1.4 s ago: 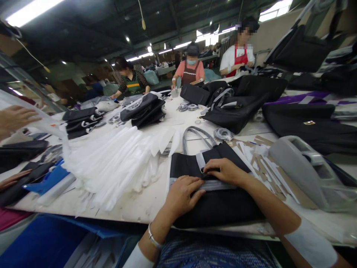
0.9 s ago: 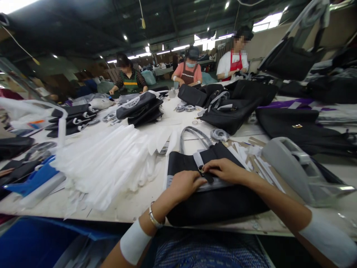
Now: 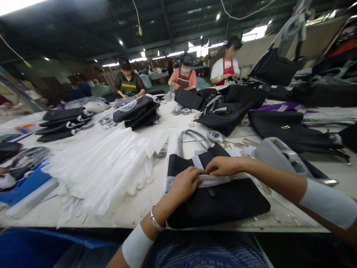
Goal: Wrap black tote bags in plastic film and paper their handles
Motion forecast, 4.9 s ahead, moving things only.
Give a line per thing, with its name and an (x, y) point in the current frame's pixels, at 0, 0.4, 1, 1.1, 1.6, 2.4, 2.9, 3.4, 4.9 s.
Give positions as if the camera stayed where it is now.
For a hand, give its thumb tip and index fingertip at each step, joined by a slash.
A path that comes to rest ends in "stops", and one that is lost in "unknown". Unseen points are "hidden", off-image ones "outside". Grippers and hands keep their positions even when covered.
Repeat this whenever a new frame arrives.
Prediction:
black tote bag with gray handles: (213, 190) (211, 187) (212, 186) (211, 187) (206, 189) (210, 185) (208, 188) (205, 186) (204, 188)
translucent plastic film band: (208, 180) (205, 178) (210, 181) (209, 180) (200, 182) stops
left hand: (201, 180)/(205, 174) (204, 178)/(205, 170) (210, 175)/(212, 170) (211, 174)/(213, 173) (199, 151)/(202, 150) (193, 142)/(194, 142) (197, 145)/(203, 140) (200, 141)/(201, 141) (199, 151)/(199, 153)
right hand: (214, 175)/(207, 179) (215, 178)/(207, 173) (222, 189)/(212, 182) (222, 188)/(212, 183) (216, 168)/(208, 163) (206, 145)/(205, 140) (205, 143)/(205, 135) (207, 137)/(209, 130) (204, 140)/(199, 137)

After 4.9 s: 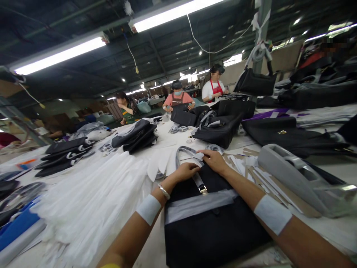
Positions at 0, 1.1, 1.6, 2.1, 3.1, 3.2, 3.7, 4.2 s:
black tote bag with gray handles: (209, 212) (216, 207) (217, 207) (218, 210) (215, 217) (209, 215) (207, 207) (204, 202)
left hand: (198, 168)/(199, 170) (197, 171)/(198, 170) (198, 171)/(199, 170) (197, 171)/(199, 169) (200, 173)/(201, 175) (196, 170)/(197, 172) (185, 150)/(182, 150) (184, 148)/(182, 150)
right hand: (201, 155)/(196, 152) (198, 162)/(198, 160) (202, 169)/(201, 169) (195, 163)/(199, 166) (193, 153)/(187, 153) (192, 149)/(186, 148) (190, 149)/(185, 147) (188, 154)/(186, 152)

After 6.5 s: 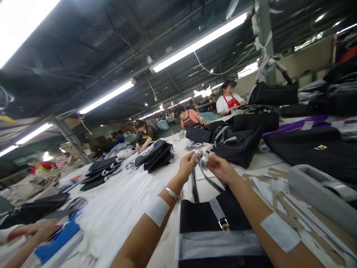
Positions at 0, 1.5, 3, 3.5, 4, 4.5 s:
black tote bag with gray handles: (223, 234) (224, 235) (225, 244) (236, 251) (232, 255) (236, 254)
brown and white cardboard strip: hidden hidden hidden hidden (279, 200) (245, 173)
left hand: (197, 155)/(196, 151) (198, 160)/(200, 159) (194, 166)/(196, 162) (193, 171)/(193, 167) (200, 176)/(198, 172) (198, 176)/(197, 172)
right hand: (210, 153)/(208, 156) (199, 163)/(201, 164) (196, 165)/(194, 165) (212, 178)/(214, 177) (285, 219)/(279, 212) (254, 187)/(250, 184)

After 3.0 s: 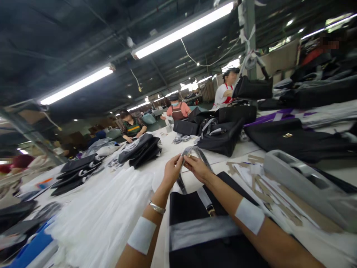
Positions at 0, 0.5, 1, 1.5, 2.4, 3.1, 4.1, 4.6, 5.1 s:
black tote bag with gray handles: (212, 227) (221, 232) (218, 235) (222, 234) (216, 232) (218, 235) (218, 238) (214, 238) (224, 213)
brown and white cardboard strip: hidden hidden (256, 182) (229, 161) (191, 168) (193, 168) (190, 170) (193, 174) (201, 173)
left hand: (182, 158)/(184, 154) (182, 162)/(181, 159) (188, 167)/(186, 163) (186, 167)/(185, 163) (189, 169)/(188, 165) (195, 171)/(194, 168) (188, 171)/(189, 168) (196, 174)/(194, 169) (196, 174)/(194, 173)
right hand: (184, 156)/(182, 156) (200, 167)/(201, 167) (261, 197)/(256, 192) (237, 172)/(233, 170) (193, 171)/(193, 172) (195, 170)/(195, 169) (200, 175)/(195, 172) (196, 176)/(197, 174) (196, 172)/(200, 177)

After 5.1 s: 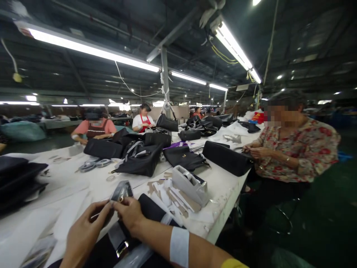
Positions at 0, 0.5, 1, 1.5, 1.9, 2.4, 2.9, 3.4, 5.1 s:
black tote bag with gray handles: (137, 242) (126, 255) outside outside outside outside outside outside outside
brown and white cardboard strip: (114, 203) (110, 208) (106, 202) (103, 204) (103, 203) (105, 203) (101, 205) (100, 204) (87, 195)
left hand: (106, 206)/(105, 206) (104, 216)/(108, 206) (105, 205)/(108, 198) (103, 207)/(101, 201) (104, 206)/(100, 202) (105, 207)/(101, 203) (103, 206)/(100, 202) (100, 206)/(98, 203) (67, 215)/(72, 205)
right hand: (107, 204)/(112, 209) (105, 206)/(112, 207) (107, 205)/(108, 203) (116, 208)/(116, 202) (191, 177)/(194, 179) (198, 173)/(199, 176) unknown

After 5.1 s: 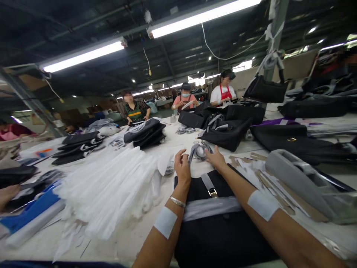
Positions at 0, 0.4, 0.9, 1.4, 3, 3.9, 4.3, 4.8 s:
black tote bag with gray handles: (219, 212) (217, 212) (216, 210) (217, 210) (212, 201) (218, 206) stops
white wrapping strip: hidden hidden (162, 178) (161, 179) (162, 175) (189, 162) (195, 161) (187, 151)
left hand: (186, 155)/(187, 150) (174, 150)/(173, 148) (163, 171)/(165, 165) (155, 183)/(158, 181) (164, 168)/(162, 165) (187, 147)/(186, 150) (194, 148)/(193, 155) (177, 135)/(176, 141)
right hand: (204, 148)/(208, 143) (199, 155)/(196, 157) (196, 159)/(194, 162) (196, 161)/(194, 163) (197, 163)/(195, 167) (194, 157)/(191, 153) (200, 151)/(198, 151) (201, 152)/(198, 152)

